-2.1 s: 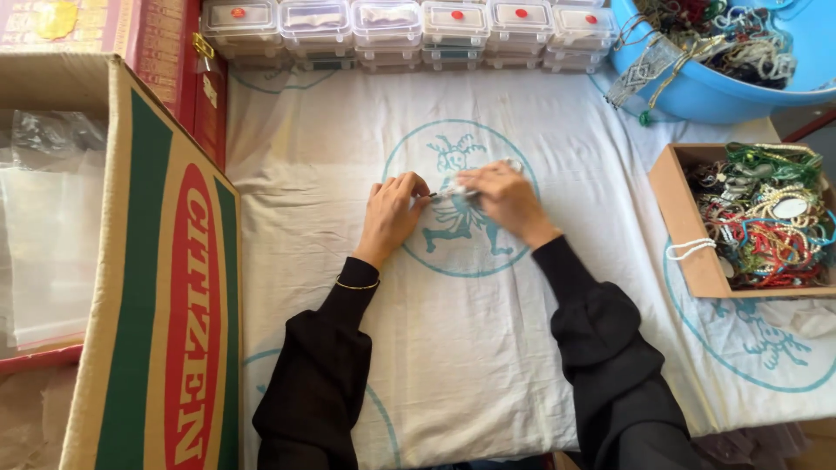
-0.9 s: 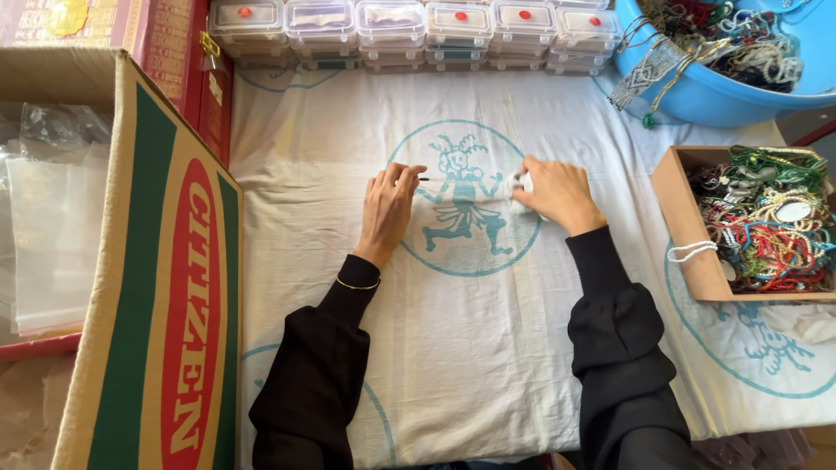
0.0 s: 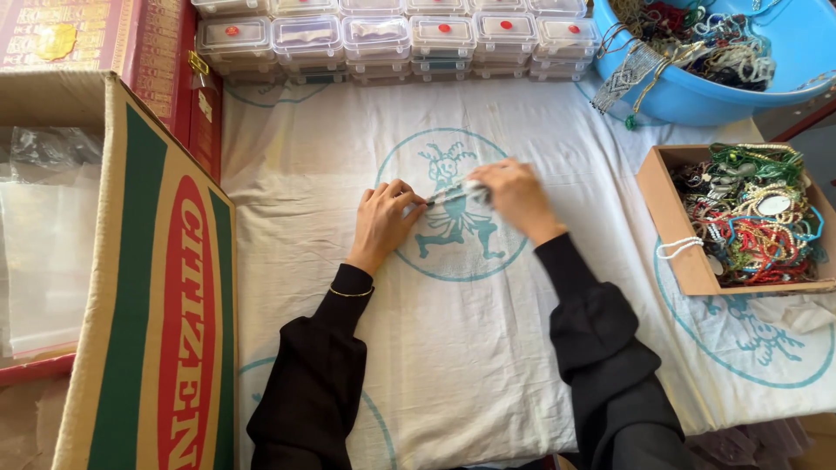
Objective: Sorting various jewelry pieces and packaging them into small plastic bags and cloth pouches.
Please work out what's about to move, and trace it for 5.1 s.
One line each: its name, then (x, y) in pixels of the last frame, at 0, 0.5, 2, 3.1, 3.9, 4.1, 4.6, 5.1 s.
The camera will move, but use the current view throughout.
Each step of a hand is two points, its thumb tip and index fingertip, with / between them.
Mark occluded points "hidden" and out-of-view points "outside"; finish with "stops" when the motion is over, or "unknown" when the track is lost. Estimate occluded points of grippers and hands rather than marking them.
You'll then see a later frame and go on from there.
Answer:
white wiping cloth: (478, 191) (630, 177) stops
pale beaded necklace: (447, 195) (466, 191) (476, 180) (487, 197) (452, 181) (463, 181) (467, 190) (450, 178)
left hand: (425, 207)/(420, 204) (428, 209)/(421, 204) (462, 188)/(467, 172) (483, 207)/(483, 202) (442, 167)/(459, 156) (460, 179)/(468, 169) (467, 185)/(477, 189) (449, 169)/(464, 173)
right hand: (480, 194)/(470, 177) (502, 166)/(523, 138) (478, 182)/(475, 170) (494, 177)/(497, 164) (458, 211)/(451, 203) (469, 193)/(465, 183) (476, 182)/(483, 169) (733, 327)/(740, 304)

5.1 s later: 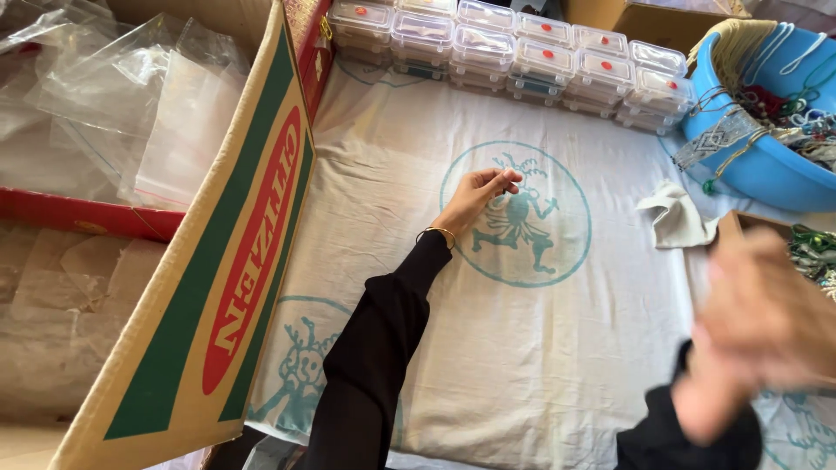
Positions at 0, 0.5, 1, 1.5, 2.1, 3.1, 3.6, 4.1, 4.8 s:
pale beaded necklace: (507, 183) (505, 183) (507, 181) (510, 190) (517, 181) (514, 183) (509, 192) (516, 201) (513, 201)
left hand: (508, 173)/(520, 182) (508, 174)/(519, 182) (508, 172)/(519, 180) (513, 181)/(523, 188) (514, 170)/(534, 173) (516, 177)/(524, 171) (511, 180)/(522, 182) (510, 198)/(514, 203) (513, 193)/(517, 205)
right hand: (747, 311)/(758, 299) (693, 439)/(698, 438) (687, 441)/(706, 437) (544, 186)/(552, 181) (518, 201)/(522, 185) (514, 200)/(526, 198) (504, 208)/(509, 209) (520, 205)/(531, 198) (524, 201)/(525, 185)

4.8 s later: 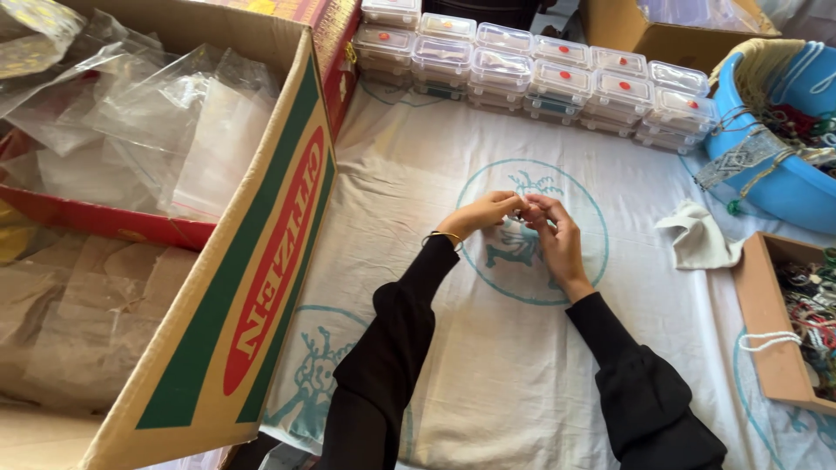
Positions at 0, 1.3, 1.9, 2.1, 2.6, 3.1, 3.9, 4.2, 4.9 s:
left hand: (522, 201)/(526, 213) (521, 231)/(524, 223) (529, 213)/(525, 226) (521, 210)/(523, 223) (518, 207)/(520, 219) (516, 214)/(508, 222) (499, 228)/(504, 205) (507, 229)/(510, 208) (500, 234)/(505, 207)
right hand: (532, 209)/(533, 193) (539, 206)/(543, 196) (538, 208)/(532, 204) stops

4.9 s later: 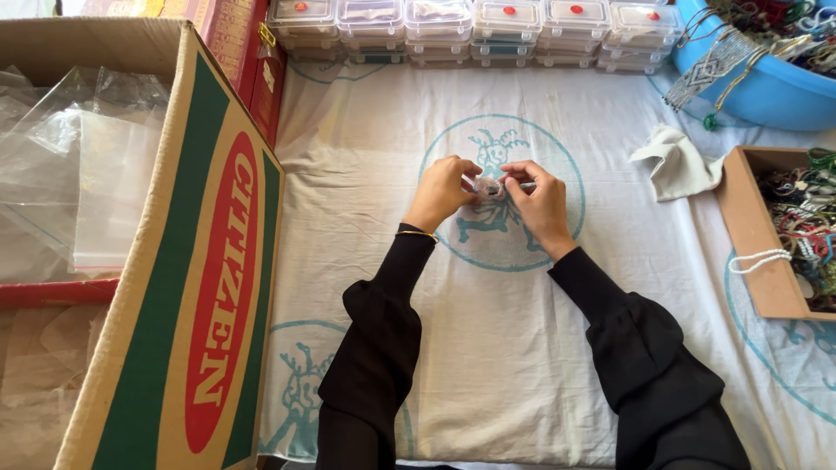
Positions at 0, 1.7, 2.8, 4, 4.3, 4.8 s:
right hand: (511, 175)/(504, 166) (475, 183)/(485, 159) (473, 188)/(484, 158) (472, 192)/(483, 162) stops

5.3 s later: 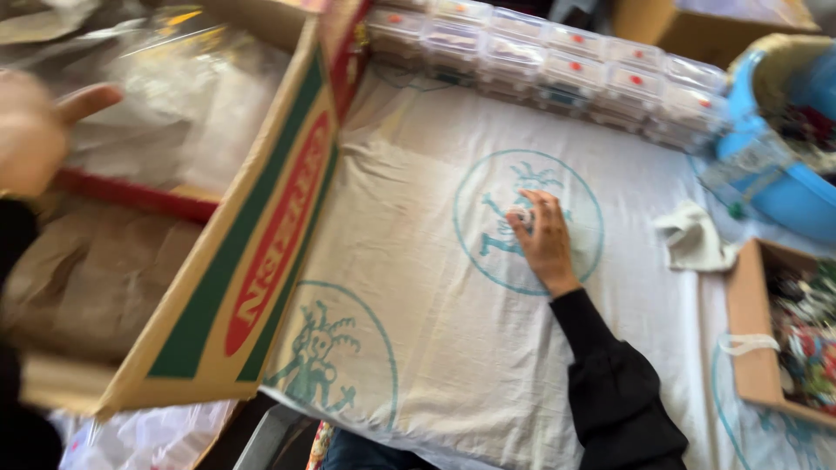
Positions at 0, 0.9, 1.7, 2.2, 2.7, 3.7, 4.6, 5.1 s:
small clear zip bag: hidden hidden hidden hidden hidden (243, 145) (451, 187) (546, 206)
large translucent plastic bag: hidden (139, 126) (122, 129) (29, 118) (104, 155) stops
left hand: (78, 117)/(32, 127) (213, 149)/(208, 149) (170, 87)/(148, 87) (249, 117)/(208, 119) (268, 198)/(254, 182) (240, 156)/(242, 148) unknown
right hand: (506, 215)/(522, 191) (522, 210)/(540, 181) (524, 213)/(539, 185) (520, 216)/(537, 188) (517, 221)/(532, 190) (510, 223)/(525, 192) (504, 222)/(521, 194) (529, 215)/(528, 208)

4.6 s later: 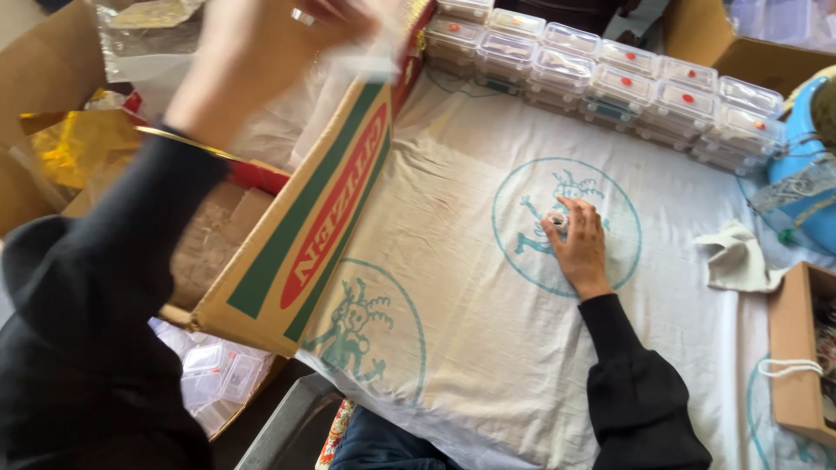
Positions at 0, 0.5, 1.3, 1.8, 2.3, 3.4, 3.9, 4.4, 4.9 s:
small clear zip bag: (494, 183) (586, 209) (583, 210) (591, 218) (592, 216) (579, 193) (580, 204) stops
right hand: (543, 223)/(562, 197) (569, 216)/(569, 211) (594, 200)/(601, 202) (588, 201)/(602, 200) (596, 208)/(600, 195) (592, 198)/(588, 196) (573, 199)/(583, 197) stops

